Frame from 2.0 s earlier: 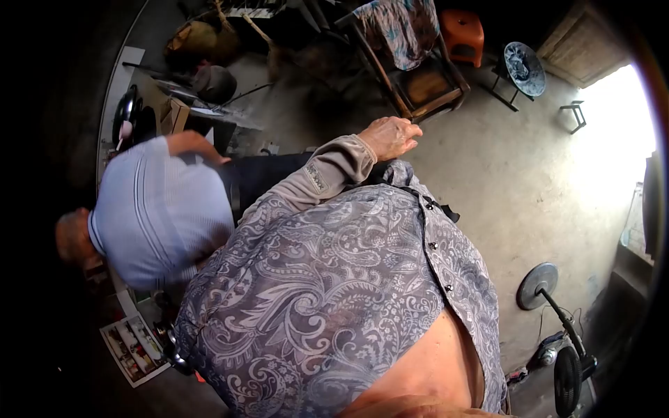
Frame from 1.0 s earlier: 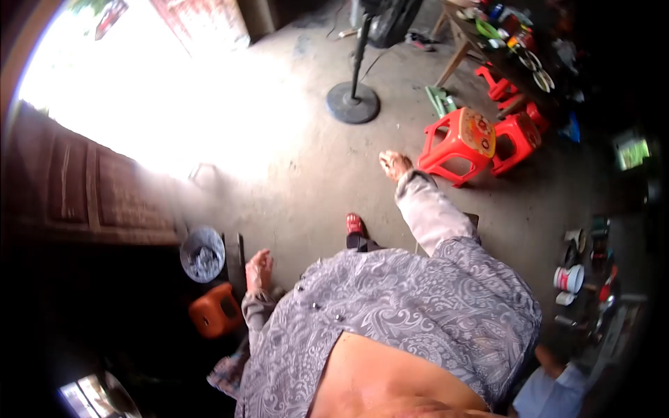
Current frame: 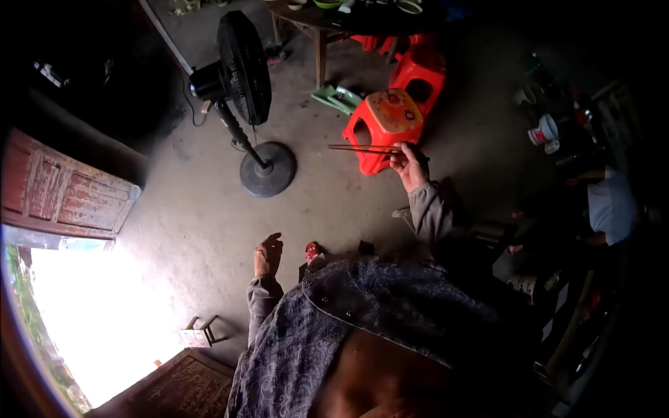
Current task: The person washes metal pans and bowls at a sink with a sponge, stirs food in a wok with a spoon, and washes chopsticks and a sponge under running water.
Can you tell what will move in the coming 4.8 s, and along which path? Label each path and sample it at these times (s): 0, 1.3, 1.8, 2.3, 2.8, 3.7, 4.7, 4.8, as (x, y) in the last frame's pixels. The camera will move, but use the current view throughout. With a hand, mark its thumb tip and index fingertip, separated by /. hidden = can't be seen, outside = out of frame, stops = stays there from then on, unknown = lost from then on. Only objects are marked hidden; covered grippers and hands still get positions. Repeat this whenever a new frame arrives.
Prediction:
pair of brown wooden chopsticks: (365, 148) (386, 54) (443, 67) (502, 102) (559, 148) (607, 231) (622, 264) (626, 262)
left hand: (278, 244)/(279, 234) (386, 56)/(384, 60) (438, 69)/(436, 70) (497, 98)/(498, 96) (557, 144)/(557, 142) (609, 234)/(609, 235) (627, 238)/(627, 239) (629, 237)/(629, 237)
right hand: (405, 145)/(400, 145) (442, 123)/(440, 122) (478, 138)/(473, 137) (483, 216)/(487, 219) (559, 188)/(556, 189) (600, 237)/(598, 237) (620, 264)/(619, 262) (624, 261)/(623, 259)

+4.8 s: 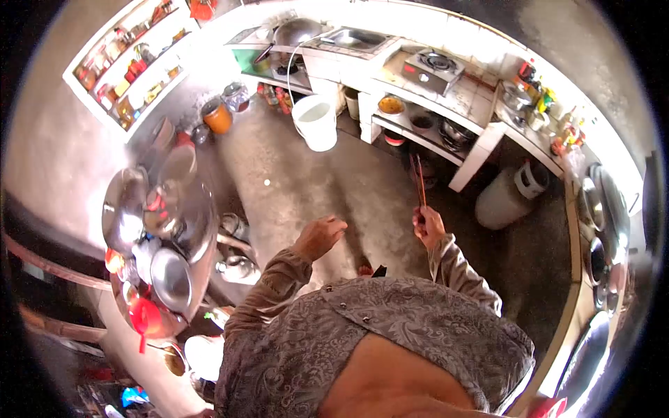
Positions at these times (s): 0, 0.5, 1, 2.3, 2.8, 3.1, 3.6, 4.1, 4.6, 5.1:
pair of brown wooden chopsticks: (420, 186) (369, 62) (365, 37) (357, 22) (359, 26) (348, 28) (350, 30) (349, 24) (361, 33) (356, 33)
yellow fibrous sponge: hidden hidden hidden hidden (356, 48) (350, 29) (344, 29) (353, 31) (355, 26) (351, 31)
left hand: (341, 232)/(341, 226) (318, 103)/(321, 102) (331, 22)/(335, 21) (353, 42)/(356, 43) (352, 46)/(354, 47) (347, 30)/(347, 30) (342, 27)/(341, 28) (347, 31)/(351, 31) (353, 25)/(356, 26) (349, 30)/(350, 31)
right hand: (423, 208)/(417, 214) (375, 74)/(371, 76) (370, 43)/(367, 45) (359, 26)/(357, 27) (361, 30)/(360, 32) (350, 35)/(353, 38) (354, 34)/(352, 39) (352, 30)/(350, 30) (360, 40)/(361, 44) (362, 37)/(364, 38)

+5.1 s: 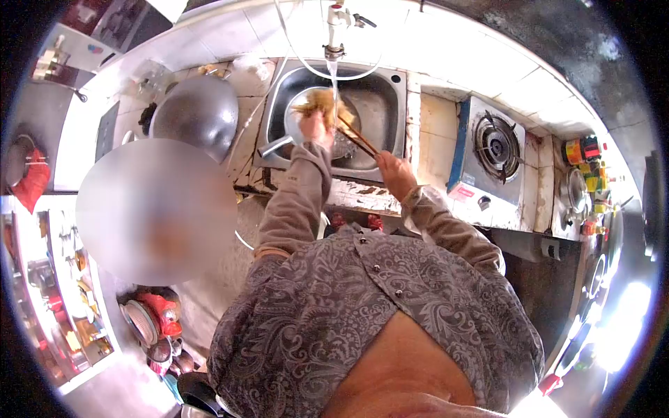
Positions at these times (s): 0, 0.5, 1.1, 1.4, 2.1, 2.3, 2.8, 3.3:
pair of brown wooden chopsticks: (354, 136) (363, 129) (381, 106) (357, 132) (334, 107) (351, 142) (350, 108) hidden
yellow fibrous sponge: (322, 106) (356, 119) (320, 128) (337, 119) (348, 128) (353, 144) (342, 136) (337, 118)
left hand: (318, 107)/(317, 103) (352, 120)/(351, 116) (335, 138)/(329, 128) (331, 117)/(341, 113) (346, 128)/(348, 121) (352, 149)/(353, 138) (344, 142)/(344, 128) (332, 124)/(333, 121)
right hand: (380, 160)/(381, 154) (379, 143)/(377, 135) (397, 134)/(402, 124) (374, 151)/(375, 143) (367, 136)/(367, 142) (364, 102)/(359, 109) (342, 111)/(336, 116) (331, 139)/(333, 140)

